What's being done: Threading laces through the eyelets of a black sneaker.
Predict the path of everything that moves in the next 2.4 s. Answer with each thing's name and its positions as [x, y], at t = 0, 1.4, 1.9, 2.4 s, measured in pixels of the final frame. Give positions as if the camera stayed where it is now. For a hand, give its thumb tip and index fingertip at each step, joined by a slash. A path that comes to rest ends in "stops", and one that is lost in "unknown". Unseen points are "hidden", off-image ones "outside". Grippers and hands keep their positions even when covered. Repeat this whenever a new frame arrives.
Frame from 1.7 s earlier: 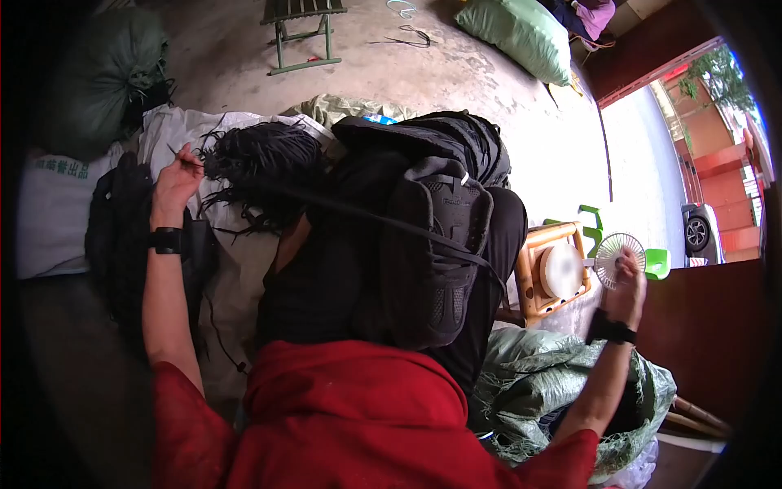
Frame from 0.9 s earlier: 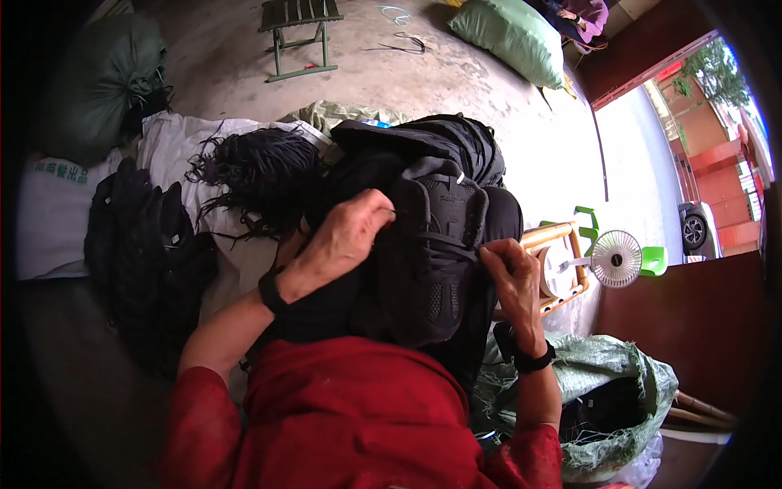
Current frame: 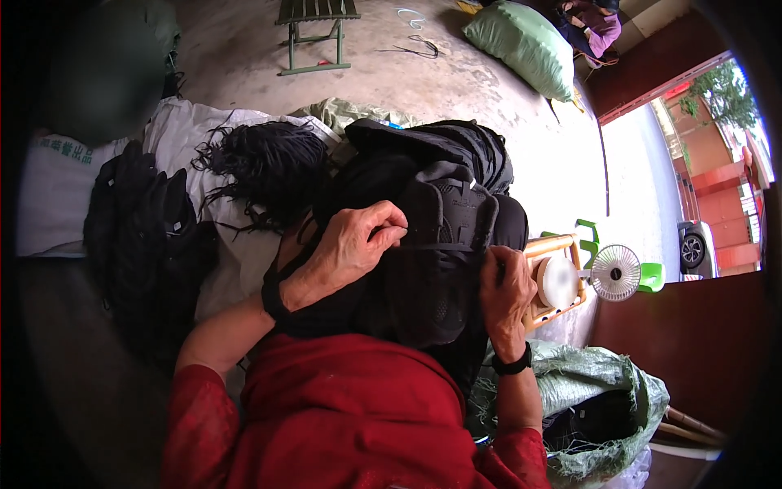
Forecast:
black shoelace: [450, 247] [455, 248] [480, 238] [495, 213]
left hand: [402, 229]/[401, 223] [423, 241]/[437, 230] [456, 259]/[464, 251] [473, 254]/[482, 252]
right hand: [492, 253]/[498, 251] [486, 250]/[491, 234] [483, 217]/[482, 208] [530, 189]/[524, 179]

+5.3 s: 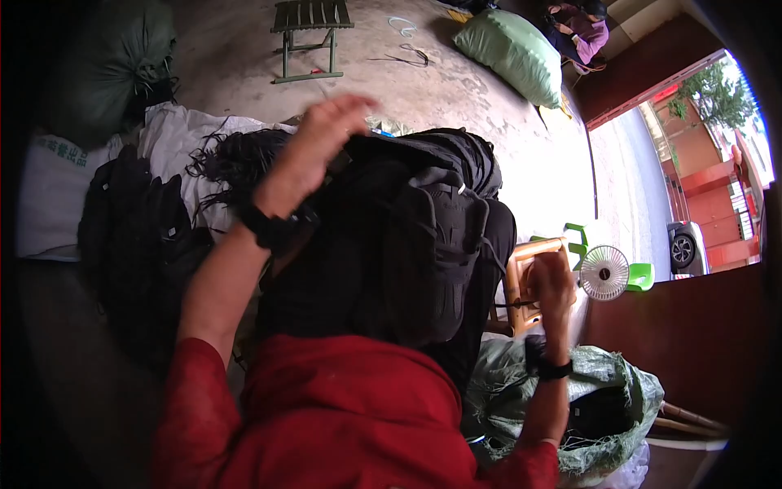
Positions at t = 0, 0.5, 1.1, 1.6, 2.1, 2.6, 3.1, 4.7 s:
black shoelace: [455, 251] [451, 243] [447, 246] [450, 248] [445, 229] [435, 241] [444, 243] [411, 237]
left hand: [368, 110]/[378, 106] [454, 208]/[445, 190] [461, 214]/[443, 208] [437, 231]/[459, 197] [296, 124]/[317, 134] [283, 102]/[292, 101] [425, 228]/[436, 205] [173, 134]/[178, 128]
right hand: [539, 262]/[536, 254] [473, 248]/[474, 245] [457, 243]/[458, 248] [460, 211]/[473, 219] [509, 191]/[494, 184] [497, 216]/[484, 203] [466, 254]/[474, 239] [467, 209]/[467, 194]

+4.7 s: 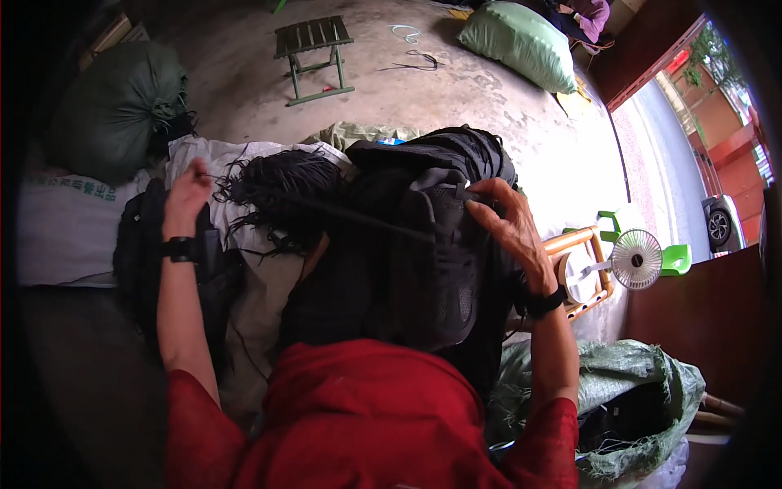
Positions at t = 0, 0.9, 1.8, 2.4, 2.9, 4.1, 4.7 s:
black shoelace: [435, 241] [459, 257] [464, 252] [461, 242] [462, 235] [470, 253] [462, 247]
left hand: [193, 166]/[197, 160] [446, 231]/[448, 231] [452, 230]/[463, 217] [451, 231]/[461, 213] [453, 231]/[462, 207] [435, 245]/[445, 210] [438, 248]/[441, 236]
right hand: [473, 207]/[474, 191] [478, 194]/[470, 183] [479, 196]/[469, 186] [470, 241]/[482, 232] [467, 239]/[480, 234] [525, 242]/[509, 238] [525, 234]/[509, 228]

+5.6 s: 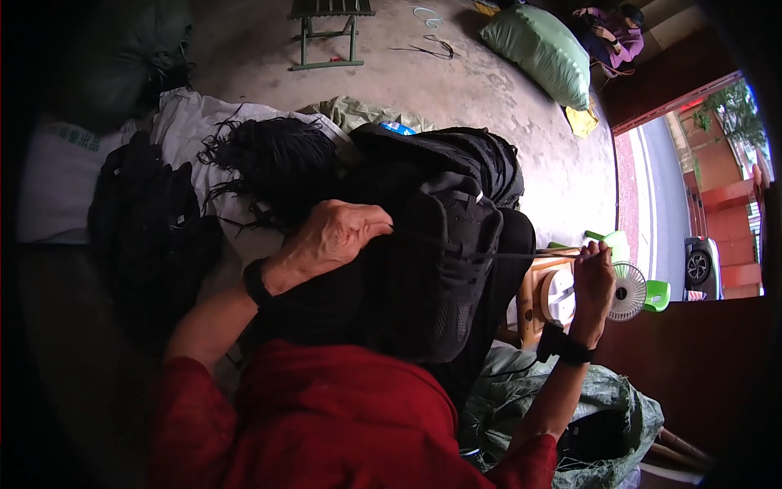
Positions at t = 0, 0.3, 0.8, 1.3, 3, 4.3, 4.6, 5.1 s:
black shoelace: [464, 257] [466, 260] [467, 258] [467, 258] [465, 258] [467, 256] [470, 251] [489, 251]
left hand: [392, 228]/[390, 223] [347, 201]/[348, 203] [232, 148]/[241, 141] [193, 155]/[197, 148] [424, 226]/[424, 227] [434, 248]/[442, 239] [440, 240]/[448, 234] [472, 261]/[474, 253]
right hand: [607, 250]/[596, 241] [596, 264]/[589, 254] [607, 307]/[605, 300] [580, 288]/[584, 275] [500, 257]/[499, 267] [500, 260]/[505, 245] [488, 243]/[490, 238] [516, 225]/[507, 221]

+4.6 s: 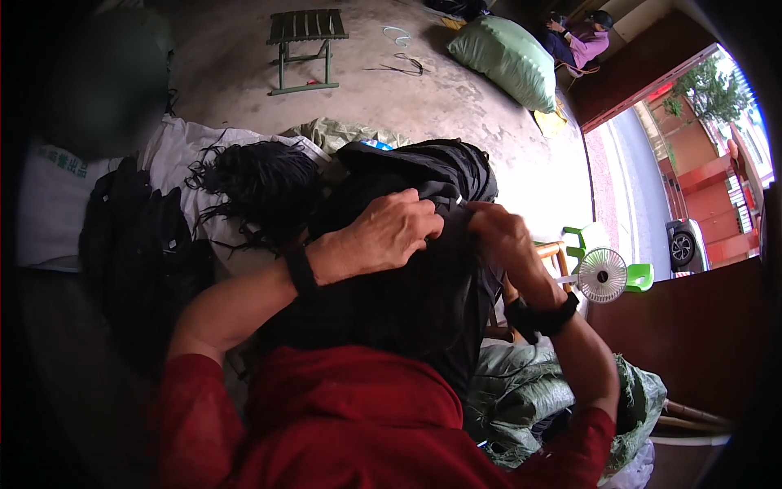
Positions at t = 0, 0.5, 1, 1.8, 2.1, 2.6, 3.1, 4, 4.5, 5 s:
black shoelace: [452, 247] [470, 245] [477, 239] [485, 244] [486, 245] [463, 256] [430, 244] [427, 248] [462, 237] [456, 243]
left hand: [424, 239]/[431, 233] [455, 256]/[456, 249] [449, 255]/[454, 250] [469, 261]/[463, 247] [472, 263]/[460, 250] [416, 242]/[435, 224] [413, 241]/[423, 222] [413, 246]/[418, 223] [423, 216]/[436, 206] [379, 122]/[395, 95]
right hand: [468, 239]/[469, 234] [491, 220]/[483, 218] [601, 200]/[594, 192] [626, 246]/[621, 237] [745, 258]/[749, 245] [588, 257]/[588, 241] [441, 239]/[436, 228] [469, 231]/[461, 223] [736, 238]/[738, 228] [710, 252]/[709, 229]

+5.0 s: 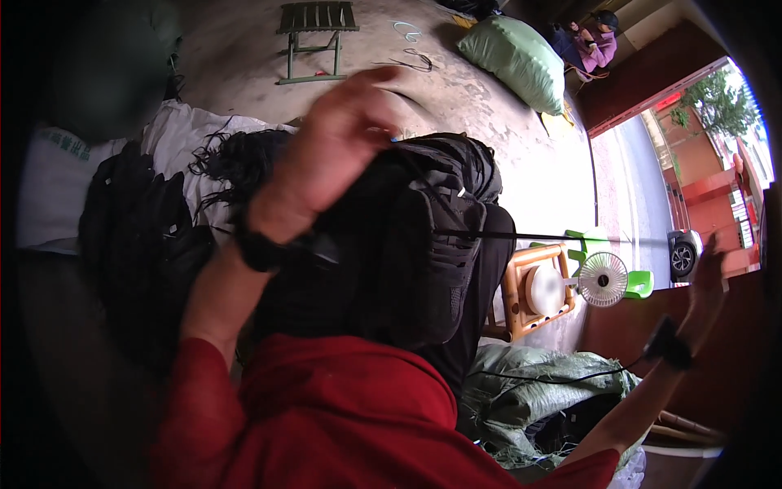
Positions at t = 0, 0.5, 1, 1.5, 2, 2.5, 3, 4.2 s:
black shoelace: [459, 237] [451, 240] [452, 242] [452, 243] [451, 241] [452, 243] [449, 235] [474, 224]
left hand: [389, 109]/[406, 83] [214, 137]/[222, 130] [374, 195]/[371, 191] [402, 229]/[400, 223] [397, 224]/[397, 213] [421, 229]/[420, 229] [424, 230]/[425, 220] [470, 247]/[478, 244]
right hand: [712, 262]/[711, 238] [603, 257]/[602, 251] [490, 246]/[489, 243] [487, 241]/[489, 244] [478, 239]/[483, 243] [478, 237]/[484, 243] [488, 241]/[489, 222] [479, 221]/[470, 209]

